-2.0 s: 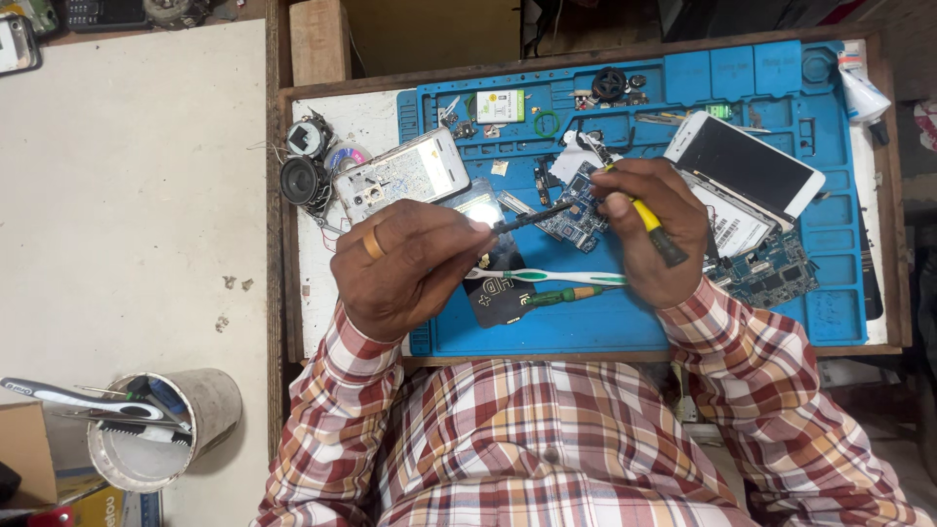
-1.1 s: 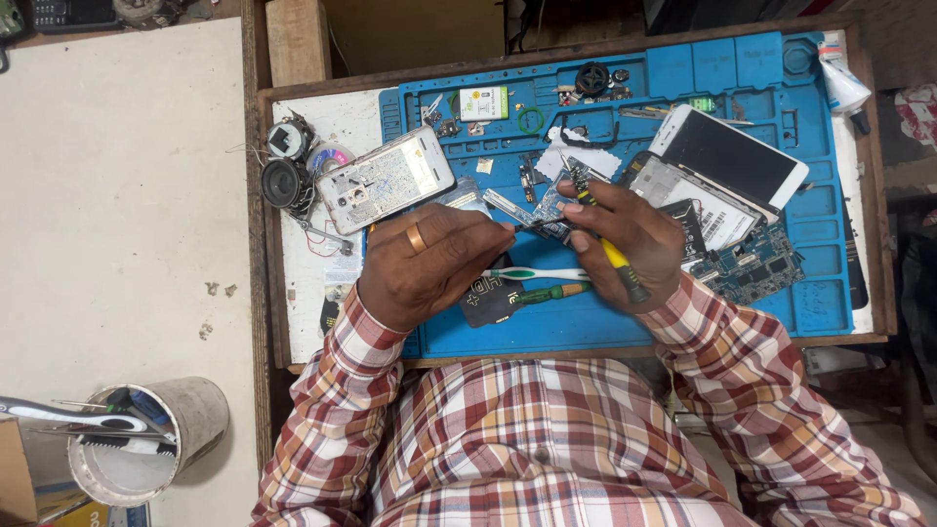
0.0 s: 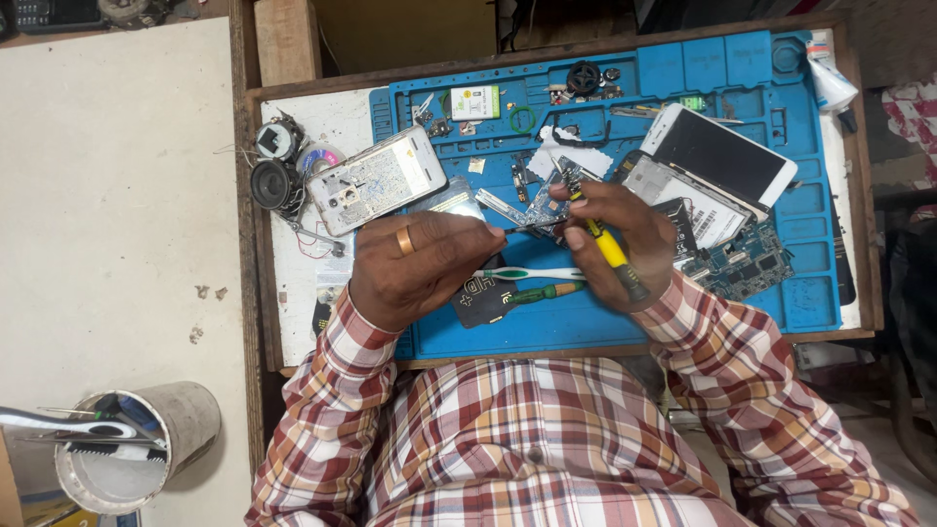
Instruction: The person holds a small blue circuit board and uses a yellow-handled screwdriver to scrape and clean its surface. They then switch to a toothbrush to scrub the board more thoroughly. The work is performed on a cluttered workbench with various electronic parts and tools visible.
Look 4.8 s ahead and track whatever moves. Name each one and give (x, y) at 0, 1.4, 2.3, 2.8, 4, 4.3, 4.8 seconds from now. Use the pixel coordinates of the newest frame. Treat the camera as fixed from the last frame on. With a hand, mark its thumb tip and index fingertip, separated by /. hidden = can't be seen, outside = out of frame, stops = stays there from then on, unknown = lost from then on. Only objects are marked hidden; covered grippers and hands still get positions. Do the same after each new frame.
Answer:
small blue circuit board with white patches: (520, 228) (505, 189) (393, 135) (382, 165) (447, 204) stops
yellow-handled screwdriver: (600, 234) (598, 218) (522, 204) stops
white and green toothbrush: (540, 274) (540, 274) (540, 274) (495, 295) (508, 194) (511, 215) (502, 232)
left hand: (494, 255)/(500, 236) (457, 191)/(456, 147) (388, 176)/(375, 124) (352, 170)/(380, 121) (365, 166)/(450, 118) (381, 171)/(458, 125) (380, 173)/(461, 128)
right hand: (569, 230)/(579, 205) (574, 197)/(568, 196) (577, 213)/(546, 175) (493, 310)/(495, 287) (535, 218)/(523, 187) (526, 233)/(520, 205) (520, 244)/(513, 218)

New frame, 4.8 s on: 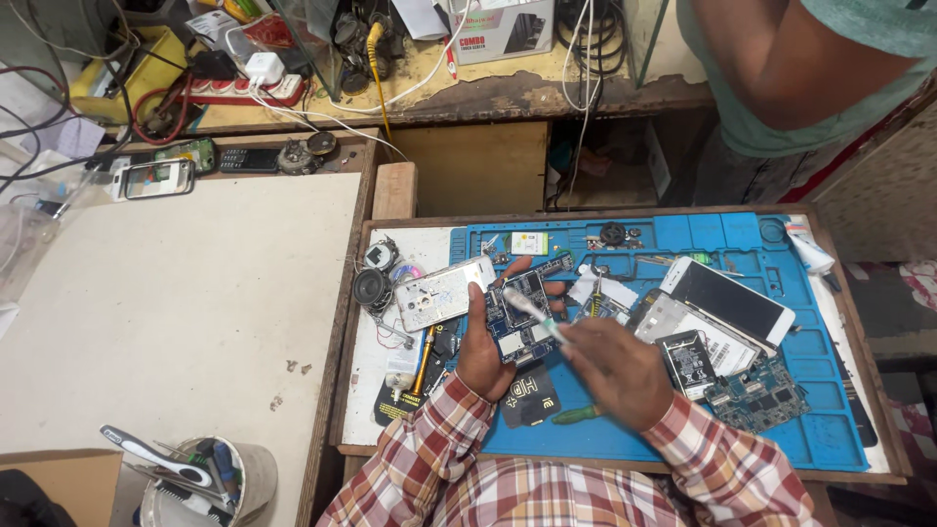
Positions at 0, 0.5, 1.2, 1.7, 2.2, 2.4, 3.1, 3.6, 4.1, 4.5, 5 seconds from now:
small blue circuit board with white patches: (520, 316) (528, 319) (516, 312) (515, 313) (514, 308) (513, 305) (515, 309) (519, 314) (502, 300) (522, 322) (504, 301)
white and green toothbrush: (561, 335) (559, 330) (567, 327) (564, 328) (584, 299) (579, 310) (569, 321) (555, 338) (545, 352) (554, 338) (547, 349)
left hand: (470, 284)/(531, 260) (479, 286)/(539, 264) (460, 281)/(523, 253) (460, 278)/(525, 253) (458, 279)/(518, 252) (455, 278)/(514, 250) (458, 275)/(518, 251) (465, 279)/(536, 261) (444, 274)/(512, 249) (452, 293)/(539, 265) (445, 271)/(509, 248)
right hand: (571, 350)/(567, 328) (568, 351)/(563, 325) (571, 348)/(569, 324) (571, 348)/(569, 323) (589, 322)/(592, 296) (588, 327)/(588, 300) (574, 346)/(569, 321) (565, 354)/(561, 330) (556, 370)/(547, 346) (564, 358)/(559, 334) (561, 366)/(551, 343)

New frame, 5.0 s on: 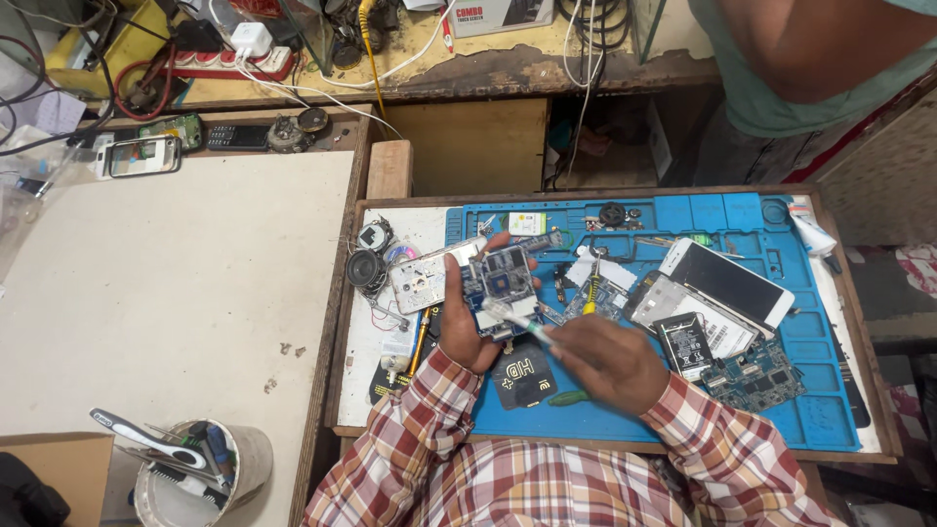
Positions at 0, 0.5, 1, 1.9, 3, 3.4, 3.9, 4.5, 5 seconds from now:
small blue circuit board with white patches: (502, 290) (501, 293) (507, 295) (497, 289) (501, 294) (500, 294) (518, 306) (491, 288) (489, 283)
white and green toothbrush: (546, 338) (571, 303) (556, 317) (547, 321) (553, 313) (552, 315) (557, 310) (546, 318) (542, 332)
left hand: (442, 259)/(508, 236) (435, 266)/(509, 240) (443, 266)/(509, 238) (436, 265)/(500, 236) (440, 264)/(506, 238) (439, 263)/(509, 239) (467, 264)/(536, 252) (435, 257)/(501, 234) (432, 257)/(495, 230)
right hand: (559, 355)/(549, 332) (582, 329)/(578, 294) (567, 341)/(555, 309) (564, 345)/(552, 315) (567, 340)/(555, 309) (565, 338)/(554, 308) (567, 332)/(561, 301) (560, 344)/(550, 314) (556, 352)/(542, 324)

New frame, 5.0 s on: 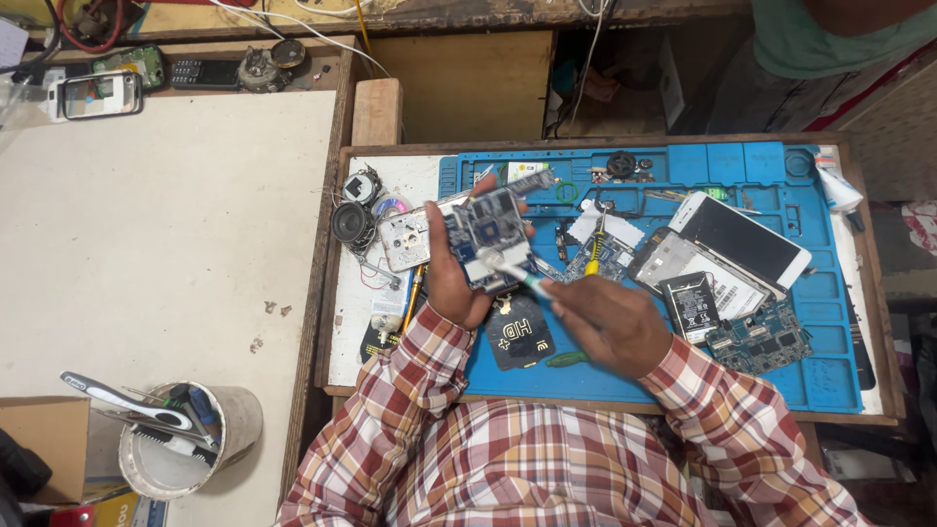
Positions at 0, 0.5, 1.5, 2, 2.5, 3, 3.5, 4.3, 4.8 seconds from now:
small blue circuit board with white patches: (489, 237) (473, 231) (467, 234) (496, 256) (517, 270) (491, 248) (496, 250) (501, 251) (488, 239)
white and green toothbrush: (545, 290) (539, 292) (547, 292) (541, 294) (558, 273) (547, 289) (592, 243) (576, 258) (545, 301)
left hand: (427, 208)/(496, 178) (404, 209)/(468, 172) (406, 205)/(471, 177) (421, 224)/(513, 203) (466, 223)/(540, 218) (429, 213)/(503, 190) (433, 214)/(507, 189) (443, 212)/(516, 193) (425, 210)/(493, 184)
right hand: (558, 311)/(545, 281) (556, 314)/(541, 285) (562, 314)/(551, 287) (556, 316)/(543, 289) (568, 299)/(562, 269) (561, 310)/(550, 282) (598, 266)/(600, 236) (583, 281)/(583, 251) (558, 321)/(546, 293)

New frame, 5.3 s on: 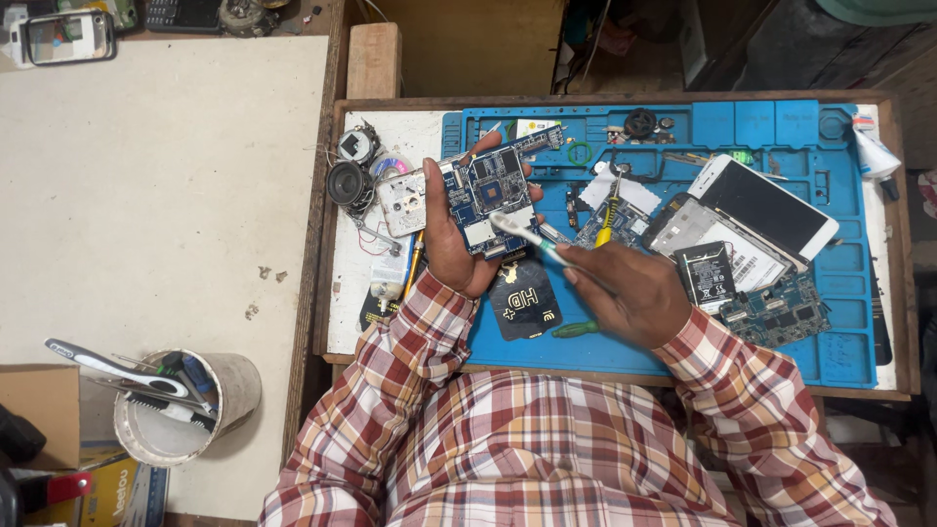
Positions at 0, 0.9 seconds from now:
right hand: (569, 276)/(563, 245) (572, 283)/(546, 259)

